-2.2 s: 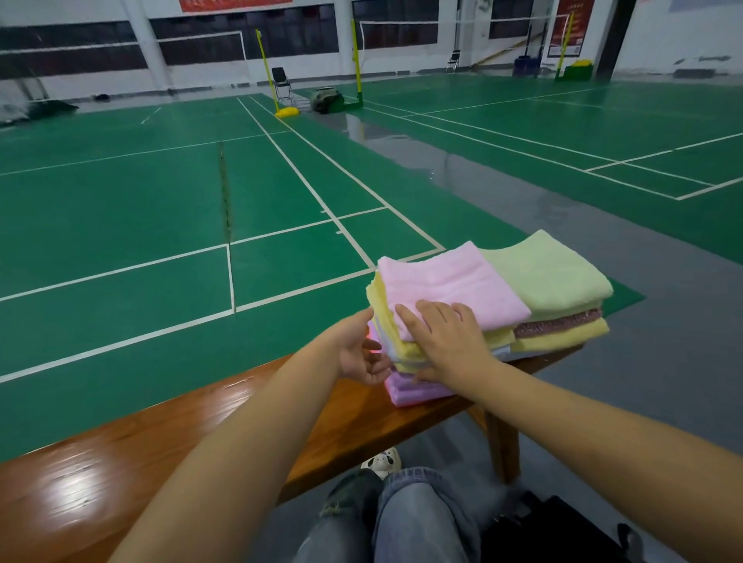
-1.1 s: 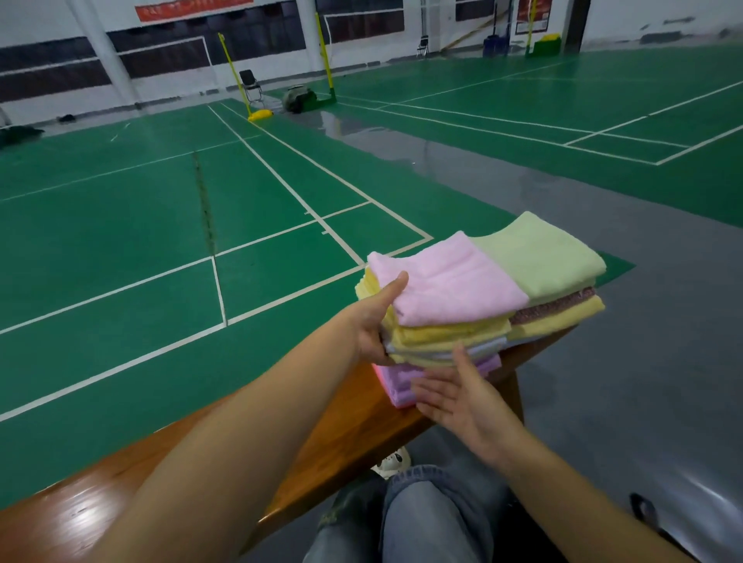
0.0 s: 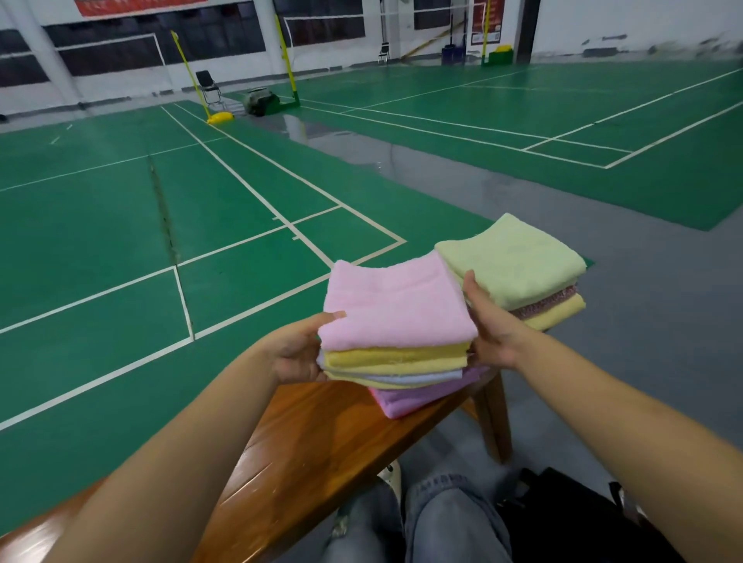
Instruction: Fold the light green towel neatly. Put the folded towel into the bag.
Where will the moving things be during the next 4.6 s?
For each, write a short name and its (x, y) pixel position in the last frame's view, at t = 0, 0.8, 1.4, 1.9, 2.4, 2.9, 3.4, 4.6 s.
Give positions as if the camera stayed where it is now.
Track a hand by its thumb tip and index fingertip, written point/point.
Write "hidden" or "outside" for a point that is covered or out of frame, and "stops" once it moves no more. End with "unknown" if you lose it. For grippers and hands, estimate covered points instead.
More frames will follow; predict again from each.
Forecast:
light pink-topped towel stack: (397, 316) (609, 400) outside outside outside outside outside outside
purple towel stack: (420, 395) (420, 395) (420, 395) (420, 395) (420, 395) (420, 395) (420, 395) (408, 360)
left hand: (356, 320)/(359, 334) (519, 383)/(502, 320) outside/(643, 484) outside/(587, 553) outside outside/(598, 555) (504, 485)/(506, 468) (375, 337)/(391, 370)
right hand: (467, 269)/(430, 304) (699, 359)/(652, 366) outside outside outside outside (536, 433)/(537, 442) (401, 361)/(400, 388)

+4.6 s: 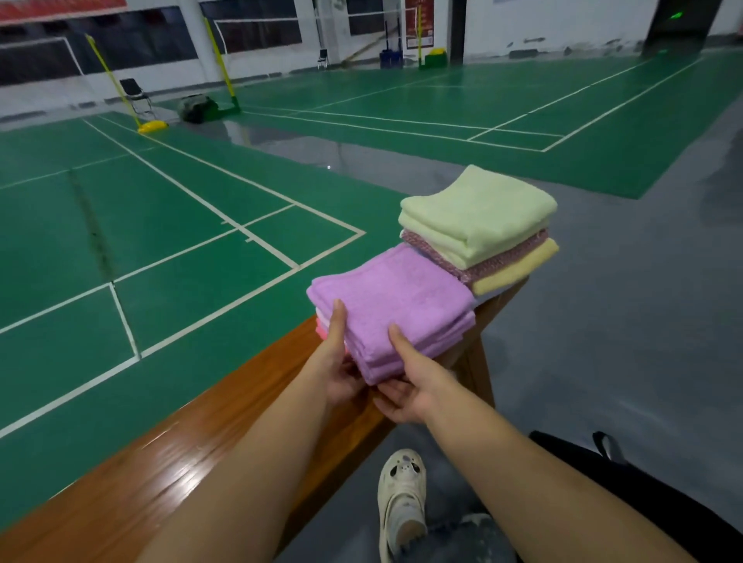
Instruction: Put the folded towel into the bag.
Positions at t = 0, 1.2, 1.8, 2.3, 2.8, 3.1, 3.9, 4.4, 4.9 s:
purple towel stack: (392, 309) (346, 392) (549, 414) (683, 551) outside outside outside stops
left hand: (349, 300)/(370, 341) (298, 435)/(313, 420) (568, 455)/(526, 424) (665, 544)/(634, 518) outside/(618, 556) outside (609, 488)/(582, 471) (567, 334)/(542, 327) (444, 242)/(441, 280)
right hand: (381, 324)/(382, 357) (402, 352)/(388, 376) (658, 412)/(624, 412) outside outside outside outside (658, 311)/(644, 332) (514, 218)/(498, 259)

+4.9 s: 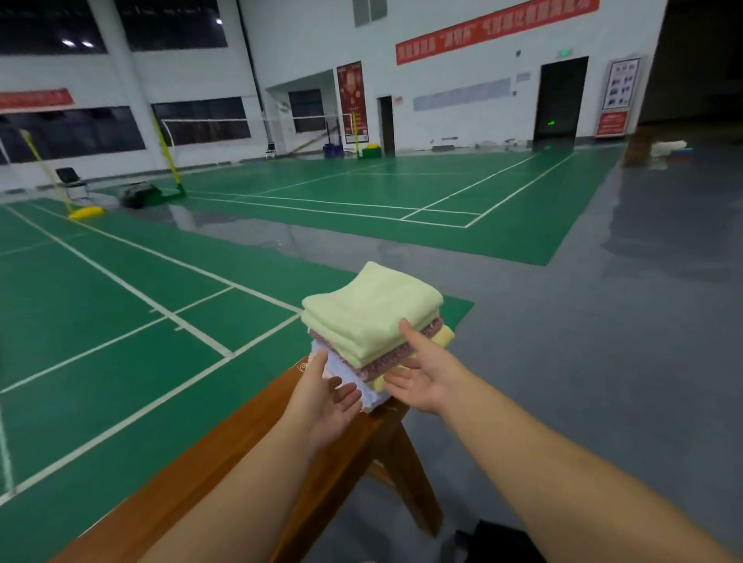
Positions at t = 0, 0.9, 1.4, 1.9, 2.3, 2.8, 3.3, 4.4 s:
light green and maroon towel stack: (373, 313) (373, 304) (383, 274) (620, 387) outside outside outside outside
left hand: (332, 345)/(340, 379) (327, 303)/(360, 328) (364, 274)/(368, 279) (588, 366)/(596, 365) outside outside outside outside
right hand: (391, 319)/(391, 354) (362, 309)/(373, 324) (386, 282)/(393, 274) (703, 463)/(664, 441) outside outside outside outside

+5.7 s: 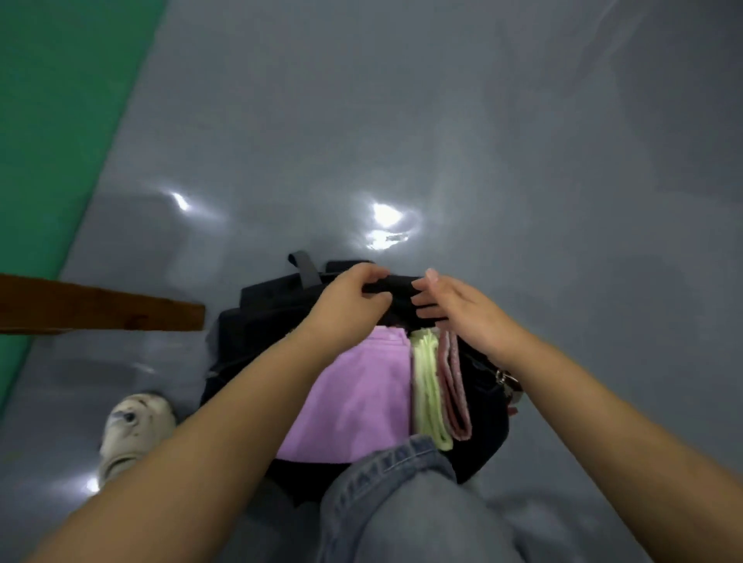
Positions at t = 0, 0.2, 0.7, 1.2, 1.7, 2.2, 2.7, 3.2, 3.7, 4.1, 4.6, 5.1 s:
yellow-topped towel stack: outside outside outside outside outside outside (117, 377) (249, 354) (271, 363) (297, 360) (280, 368) (286, 384)
left hand: (386, 293)/(387, 268) (286, 268)/(281, 227) unknown
right hand: (424, 270)/(406, 285) (309, 239)/(301, 265) unknown

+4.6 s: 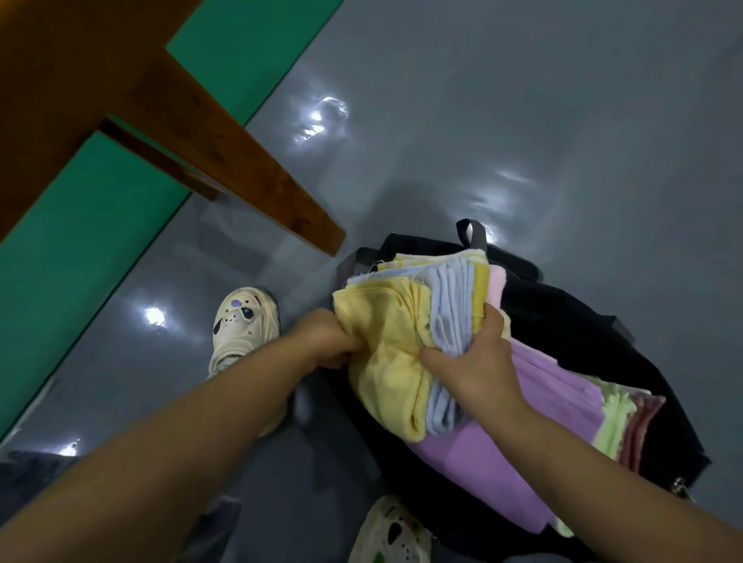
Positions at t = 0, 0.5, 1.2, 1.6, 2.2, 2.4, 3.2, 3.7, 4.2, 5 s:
yellow-topped towel stack: (416, 342) (413, 361) (400, 350) (390, 342) (401, 346) (401, 342) (417, 367) (407, 344) (437, 344) (358, 361)
black duffel bag: (517, 400) (517, 400) (517, 400) (517, 400) (503, 387) (499, 388) (552, 349) (517, 388) (560, 416) (616, 457)
left hand: (367, 343)/(355, 344) (397, 275)/(416, 334) (389, 260)/(418, 307) (391, 247)/(416, 286) (448, 263)/(444, 288) (440, 247)/(434, 252) (511, 311)/(484, 292) (431, 285)/(407, 290) (489, 308)/(484, 281) (489, 384)/(499, 389)
right hand: (413, 350)/(474, 299) (379, 375)/(443, 313) (416, 328)/(441, 300) (452, 256)/(437, 283) (503, 314)/(492, 288) (494, 320)/(495, 276) (520, 224)/(526, 218) (531, 335)/(537, 279) (575, 297)/(563, 306) outside

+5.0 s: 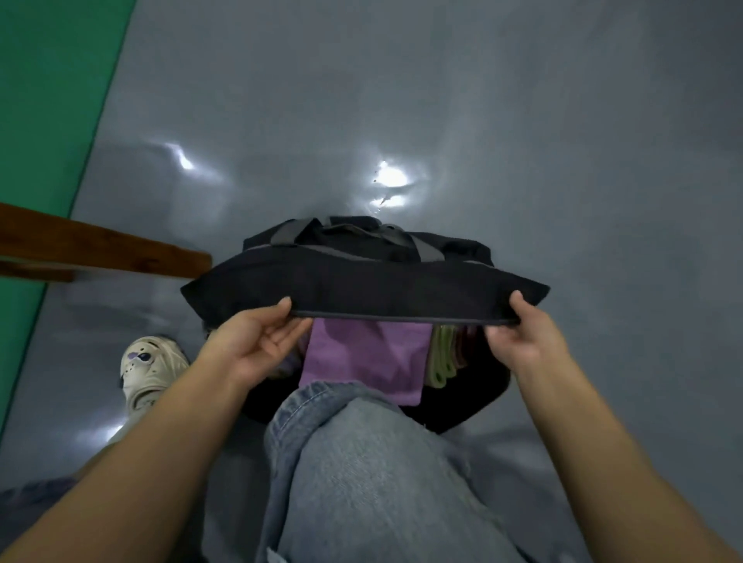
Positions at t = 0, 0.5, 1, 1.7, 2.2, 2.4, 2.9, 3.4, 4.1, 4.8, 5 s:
black duffel bag: (366, 308) (377, 310) (371, 290) (355, 286) (360, 294) (365, 300) (373, 303) (374, 308) stops
left hand: (296, 306)/(300, 306) (301, 319)/(309, 347) (533, 341)/(531, 306) (462, 296)/(474, 299) (467, 313)/(470, 313) (408, 336)/(410, 335) (389, 326)/(388, 328) (405, 326)/(408, 324) (374, 367)/(384, 374) (412, 333)/(403, 338) (410, 333)/(395, 341)
right hand: (508, 289)/(493, 286) (512, 354)/(515, 338) (532, 306)/(543, 295) (477, 312)/(480, 286) (541, 321)/(543, 312) (555, 341)/(553, 325) (425, 393)/(410, 382) (388, 372)/(375, 346) (405, 376)/(404, 380) (431, 358)/(428, 338) (422, 345)/(429, 335)

